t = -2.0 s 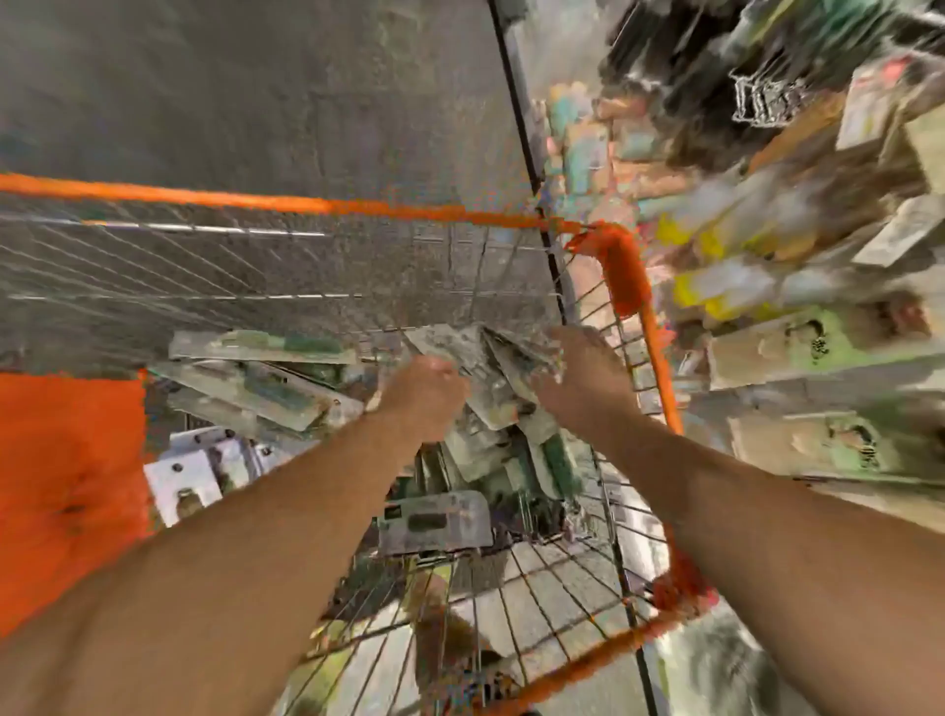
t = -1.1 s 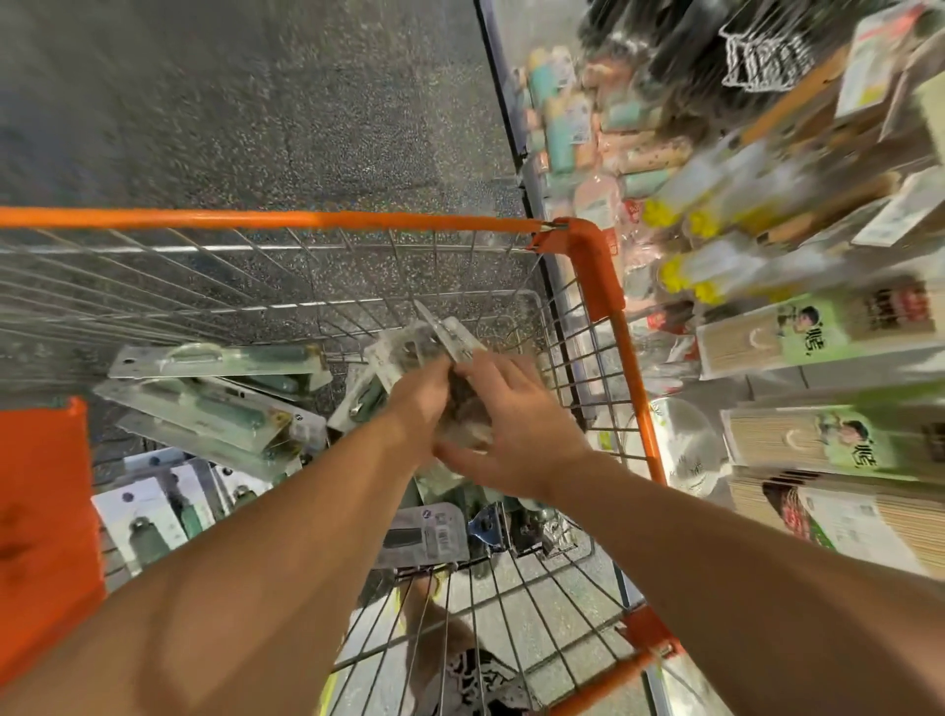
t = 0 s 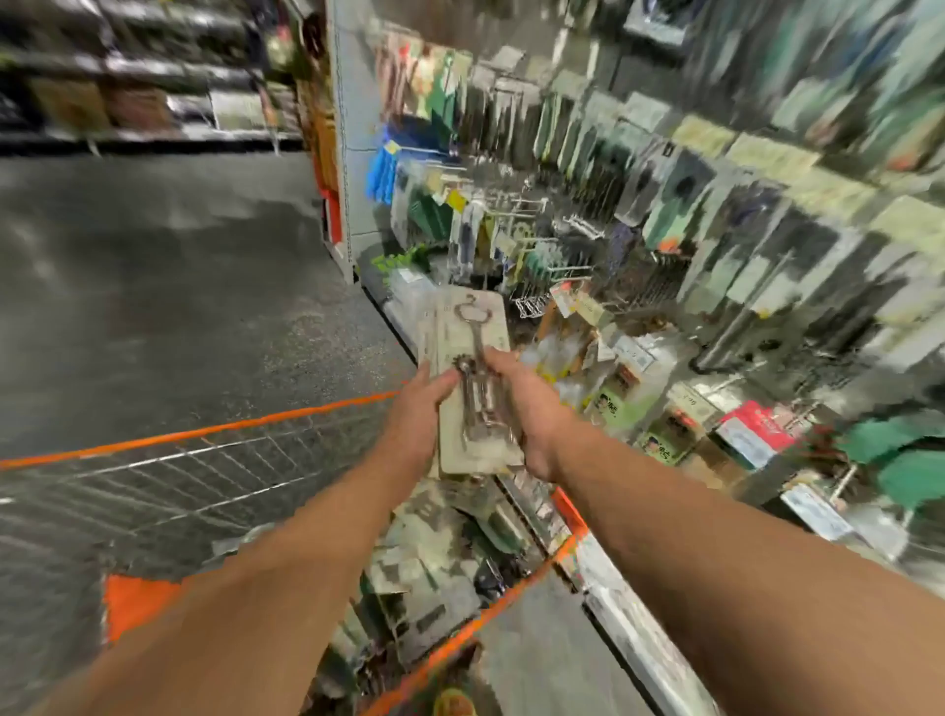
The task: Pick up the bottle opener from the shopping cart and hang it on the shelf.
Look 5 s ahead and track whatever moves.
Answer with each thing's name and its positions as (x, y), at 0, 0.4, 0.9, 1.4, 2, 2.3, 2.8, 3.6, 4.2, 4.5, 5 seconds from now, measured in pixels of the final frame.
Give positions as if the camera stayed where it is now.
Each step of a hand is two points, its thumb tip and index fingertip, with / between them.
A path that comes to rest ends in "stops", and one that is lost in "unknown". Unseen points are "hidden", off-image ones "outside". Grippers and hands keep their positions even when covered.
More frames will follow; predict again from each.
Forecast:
packaged silver winged corkscrew: (475, 384) (908, 305) hidden hidden hidden hidden hidden hidden hidden hidden hidden
left hand: (465, 362)/(464, 360) (867, 213)/(798, 233) unknown
right hand: (482, 361)/(463, 385) outside/(900, 277) unknown

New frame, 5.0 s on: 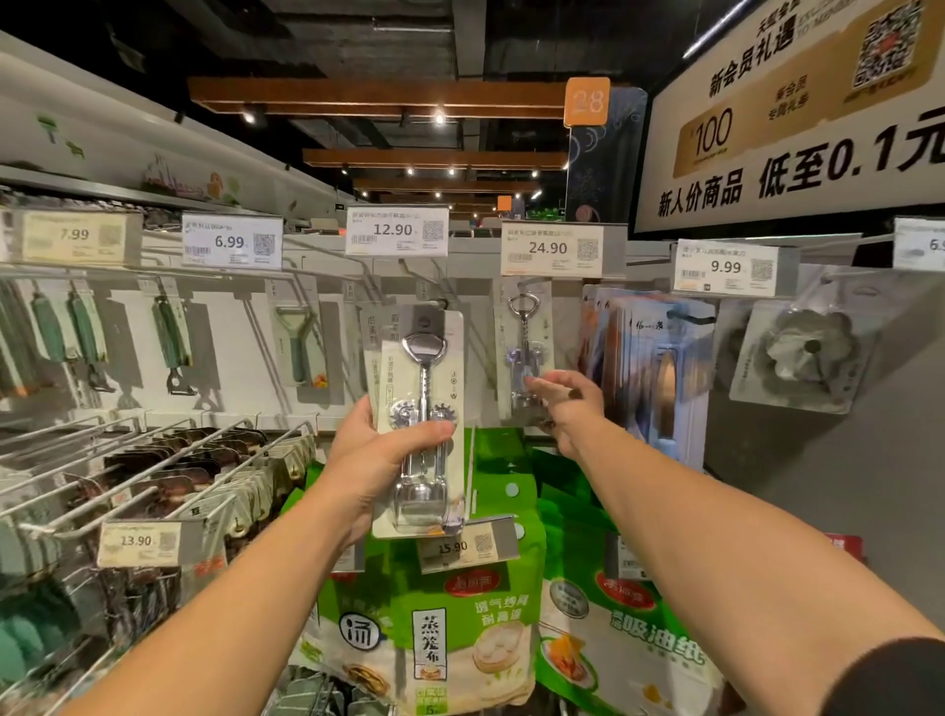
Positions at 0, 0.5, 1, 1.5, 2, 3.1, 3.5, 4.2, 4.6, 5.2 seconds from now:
packaged silver winged corkscrew: (422, 421) (438, 414) (467, 413) (561, 402) (564, 394) (530, 341) (530, 341) hidden hidden hidden
packaged silver winged corkscrew: (374, 381) (389, 374) (403, 392) (406, 422) (411, 426) (447, 390) (464, 380) (557, 382) (539, 356) (517, 349)
left hand: (456, 443)/(421, 401) (474, 423)/(432, 393) (455, 361)/(417, 375) (408, 425)/(407, 407) (411, 431)/(412, 409) (468, 390)/(445, 376) (480, 401)/(469, 384) (431, 456)/(420, 448) (428, 442)/(419, 429) (429, 419)/(417, 389)
right hand: (519, 387)/(536, 381) (501, 412)/(509, 396) (444, 486)/(484, 417) (531, 479)/(582, 411) (531, 466)/(586, 399) (449, 447)/(486, 373) (452, 464)/(508, 384) (520, 441)/(593, 383) (518, 433)/(571, 365) (515, 414)/(532, 389)

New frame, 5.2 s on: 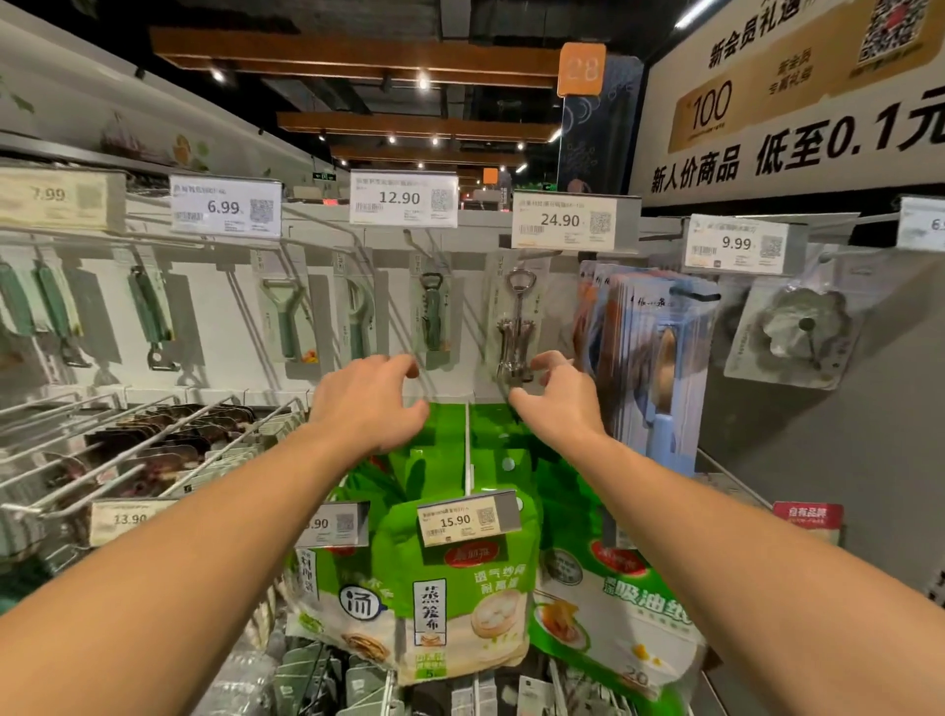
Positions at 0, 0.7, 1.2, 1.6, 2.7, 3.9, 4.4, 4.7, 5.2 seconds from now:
left hand: (430, 395)/(417, 365) outside unknown
right hand: (515, 390)/(531, 365) outside unknown

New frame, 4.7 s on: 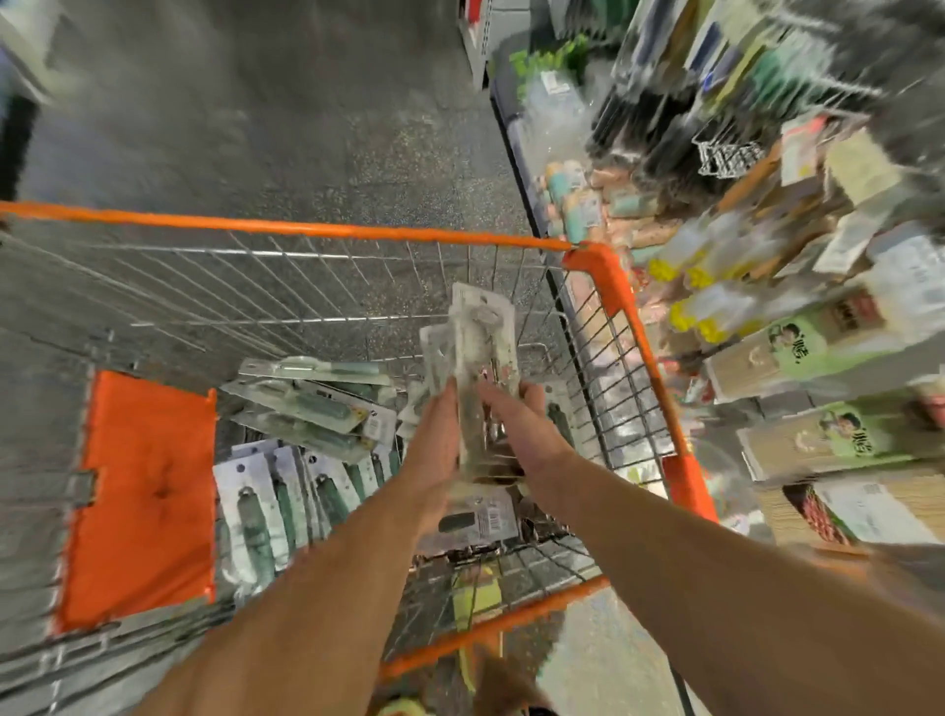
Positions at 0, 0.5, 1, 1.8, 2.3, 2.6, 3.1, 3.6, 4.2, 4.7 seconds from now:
packaged silver winged corkscrew: (486, 376) outside hidden hidden hidden hidden hidden hidden hidden hidden
packaged silver winged corkscrew: (439, 369) (729, 137) hidden hidden hidden hidden hidden hidden hidden hidden
left hand: (461, 371)/(467, 383) outside/(892, 248) unknown

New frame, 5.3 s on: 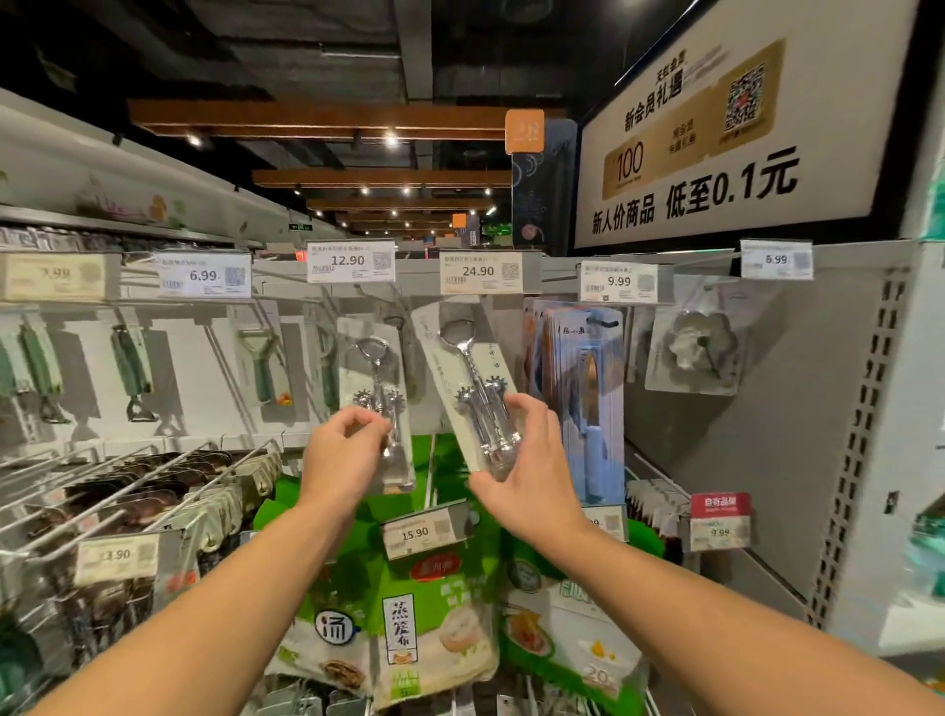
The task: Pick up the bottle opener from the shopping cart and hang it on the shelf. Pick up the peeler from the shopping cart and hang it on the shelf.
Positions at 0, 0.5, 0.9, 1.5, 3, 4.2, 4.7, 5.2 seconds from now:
packaged silver winged corkscrew: (472, 387) (497, 387) (479, 362) (469, 347) hidden hidden hidden hidden
packaged silver winged corkscrew: (376, 402) (359, 423) (367, 417) (383, 405) (494, 386) (461, 366) hidden hidden
left hand: (384, 423)/(392, 429) (346, 448)/(368, 441) (360, 441)/(356, 378) (395, 436)/(375, 408) (390, 451)/(380, 438) (312, 441)/(283, 426) outside unknown
right hand: (471, 473)/(505, 394) (485, 460)/(524, 389) (469, 428)/(505, 369) (421, 426)/(454, 373) (477, 452)/(520, 392) (317, 442)/(320, 424) outside unknown

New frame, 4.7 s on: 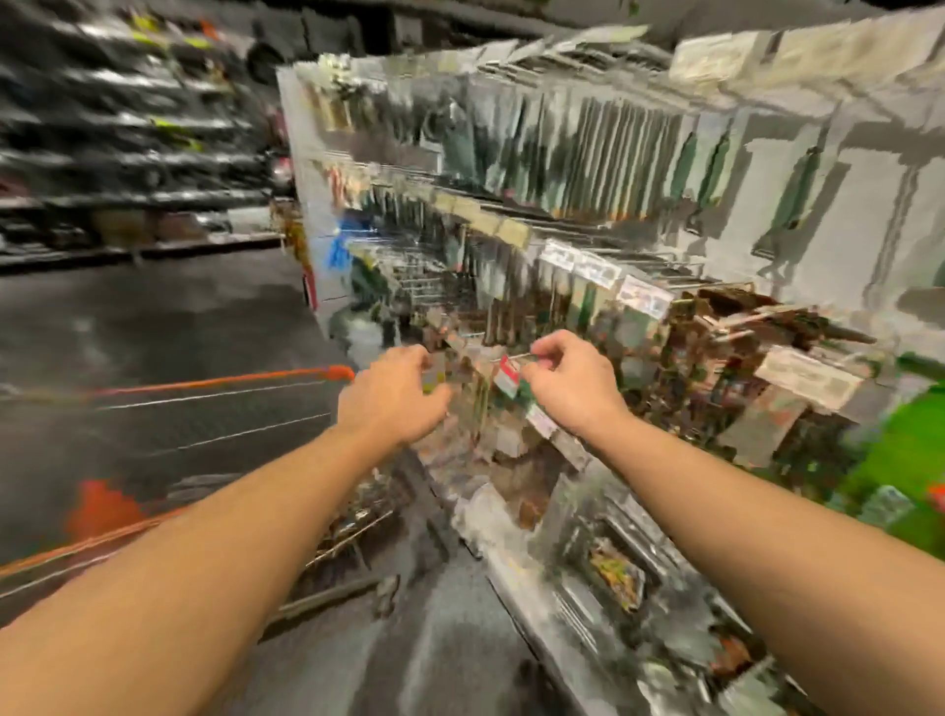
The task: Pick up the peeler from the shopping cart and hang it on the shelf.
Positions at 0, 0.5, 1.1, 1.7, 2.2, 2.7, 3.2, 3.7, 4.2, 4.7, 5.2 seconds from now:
bunch of packaged green-handled openers: hidden (289, 471) (289, 471) (289, 471) (286, 469) (286, 471) (278, 457) (266, 440) (273, 402) (316, 302) (494, 249)
left hand: (453, 385)/(430, 374) (211, 464)/(200, 444) (254, 449)/(243, 447) (256, 473)/(253, 477) (286, 465)/(275, 484) (294, 475)/(279, 485) (286, 467)/(281, 466) (275, 455)/(273, 452) (252, 401)/(278, 402) (301, 298)/(323, 303) (480, 244)/(517, 251)
right hand: (525, 362)/(527, 352) (282, 441)/(286, 431) (306, 429)/(308, 429) (291, 463)/(295, 466) (281, 463)/(302, 470) (283, 467)/(290, 471) (274, 454)/(280, 460) (242, 432)/(271, 442) (252, 390)/(269, 404) (302, 292)/(312, 295) (480, 228)/(493, 241)

